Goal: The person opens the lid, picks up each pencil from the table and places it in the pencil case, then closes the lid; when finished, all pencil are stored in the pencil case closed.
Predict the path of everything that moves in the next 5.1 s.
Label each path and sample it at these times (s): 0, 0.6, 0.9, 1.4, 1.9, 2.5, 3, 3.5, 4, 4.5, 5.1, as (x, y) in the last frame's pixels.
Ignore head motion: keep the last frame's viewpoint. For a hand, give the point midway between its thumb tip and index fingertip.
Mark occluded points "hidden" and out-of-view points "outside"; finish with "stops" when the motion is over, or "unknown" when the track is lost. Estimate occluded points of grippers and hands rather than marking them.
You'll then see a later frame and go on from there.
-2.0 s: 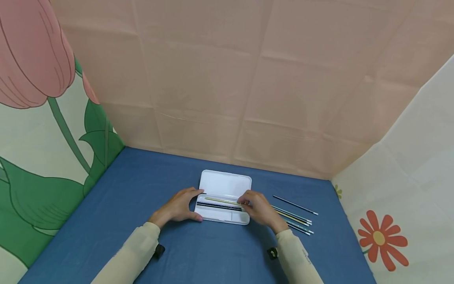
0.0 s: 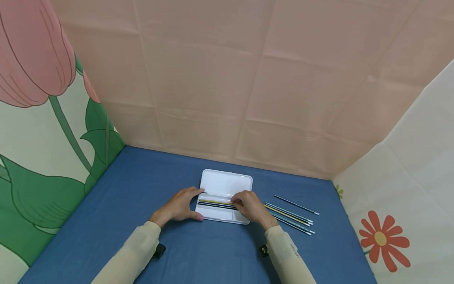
right hand: (229, 204) (228, 205) (230, 205) (243, 208) (264, 216) (290, 225) (295, 231) (294, 233) (292, 235) (292, 235) (290, 225)

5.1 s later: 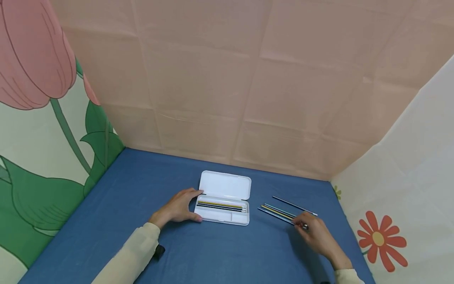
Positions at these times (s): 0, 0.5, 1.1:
dark blue pencil: (282, 219) (268, 211) (249, 206)
right hand: (289, 225) (275, 217) (257, 210)

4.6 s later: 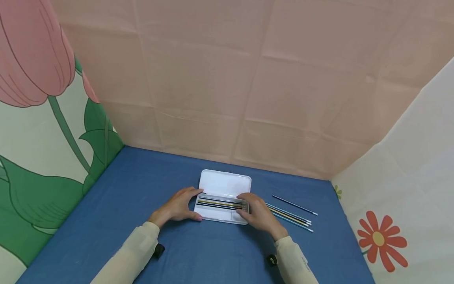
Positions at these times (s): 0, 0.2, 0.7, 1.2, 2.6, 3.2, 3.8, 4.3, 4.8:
teal pencil: (288, 220) (288, 220) (288, 220) (288, 220) (288, 223) (288, 225) (275, 213) (248, 210) (227, 205)
right hand: (234, 204) (239, 206) (255, 211) (275, 217) (296, 231) (295, 232) (282, 220) (260, 215) (241, 210)

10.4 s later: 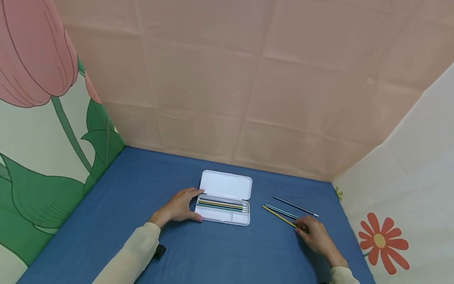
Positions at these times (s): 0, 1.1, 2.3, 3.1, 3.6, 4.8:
yellow pencil: (285, 220) (278, 215) (244, 206) (226, 204) (222, 205) (222, 206)
right hand: (292, 227) (285, 221) (252, 211) (234, 207) (230, 207) (229, 207)

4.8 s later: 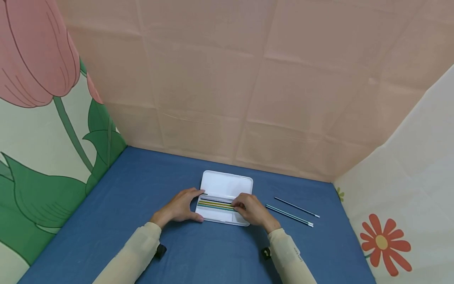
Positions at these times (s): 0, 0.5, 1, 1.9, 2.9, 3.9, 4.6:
dark blue pencil: (289, 216) (289, 216) (289, 216) (289, 216) (289, 216) (288, 222) (276, 213)
right hand: (230, 208) (230, 207) (240, 209) (281, 216) (298, 223) (295, 230) (284, 220)

